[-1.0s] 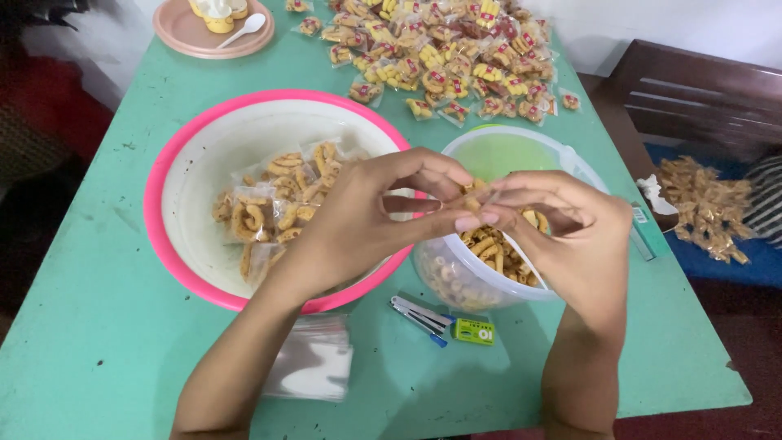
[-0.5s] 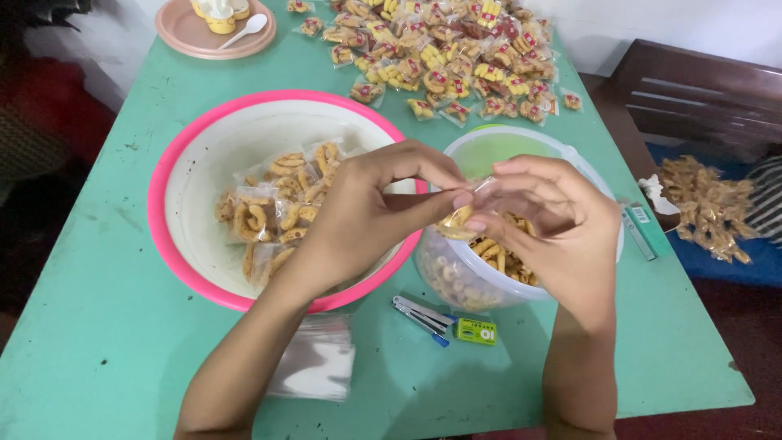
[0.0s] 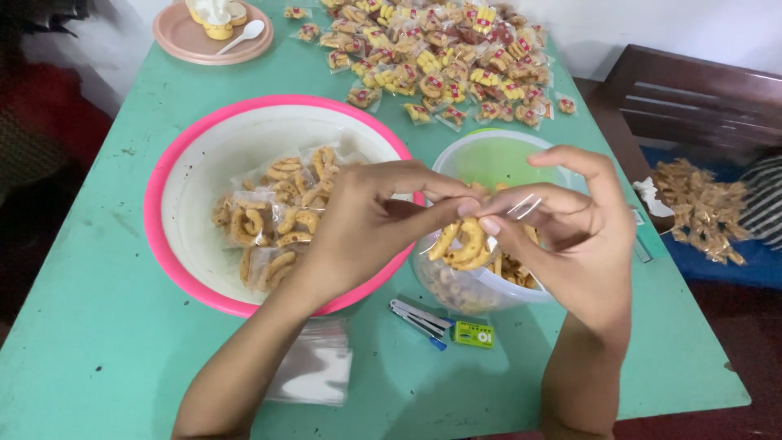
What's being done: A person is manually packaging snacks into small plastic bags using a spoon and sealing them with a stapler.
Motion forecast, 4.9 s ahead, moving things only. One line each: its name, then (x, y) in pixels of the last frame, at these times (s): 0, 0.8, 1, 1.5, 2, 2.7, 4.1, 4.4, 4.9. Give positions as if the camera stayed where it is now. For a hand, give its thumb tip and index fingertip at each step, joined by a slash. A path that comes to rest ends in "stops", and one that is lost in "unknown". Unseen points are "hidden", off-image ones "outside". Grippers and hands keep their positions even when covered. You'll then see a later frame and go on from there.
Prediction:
small clear bag of snacks: (464, 240) (451, 240) (453, 244) (460, 234) (459, 243) (404, 289) (449, 193) (469, 214) (474, 224)
blue and silver stapler: (420, 321) (420, 321) (420, 321) (420, 321) (420, 321) (420, 321) (614, 299) (653, 263) (580, 232)
left hand: (470, 205)/(481, 195) (437, 184)/(457, 197) (453, 209)/(455, 197) (464, 219)/(464, 178) (467, 232)/(469, 209) (407, 284)/(396, 265) (473, 223)/(485, 231) (484, 268)/(495, 259) (500, 275)/(503, 271)
right hand: (491, 220)/(529, 164) (496, 219)/(484, 217) (495, 237)/(477, 209) (490, 224)/(532, 225) (482, 222)/(517, 205) (465, 344)/(453, 341) (650, 318)/(587, 274) outside/(679, 284) (690, 226)/(611, 268)

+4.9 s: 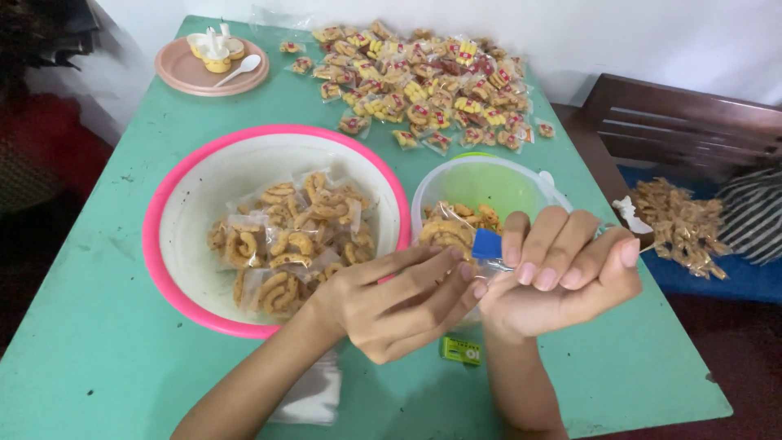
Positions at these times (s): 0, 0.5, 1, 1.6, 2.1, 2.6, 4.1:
small clear bag of snacks: (450, 244) (451, 250) (441, 246) (444, 254) (438, 265) (451, 260) (435, 237)
blue and silver stapler: (544, 251) (539, 255) (530, 252) (527, 255) (525, 254) (545, 256) (593, 250)
left hand: (474, 291)/(476, 287) (474, 298)/(481, 292) (464, 298)/(466, 283) (454, 300)/(464, 295) (445, 298)/(451, 297) (438, 290)/(458, 281) (432, 252)/(420, 226)
right hand: (633, 244)/(570, 282) (605, 224)/(577, 272) (584, 215)/(563, 263) (595, 210)/(558, 268) (613, 203)/(553, 274) (612, 203)/(575, 266) (686, 239)/(650, 241)

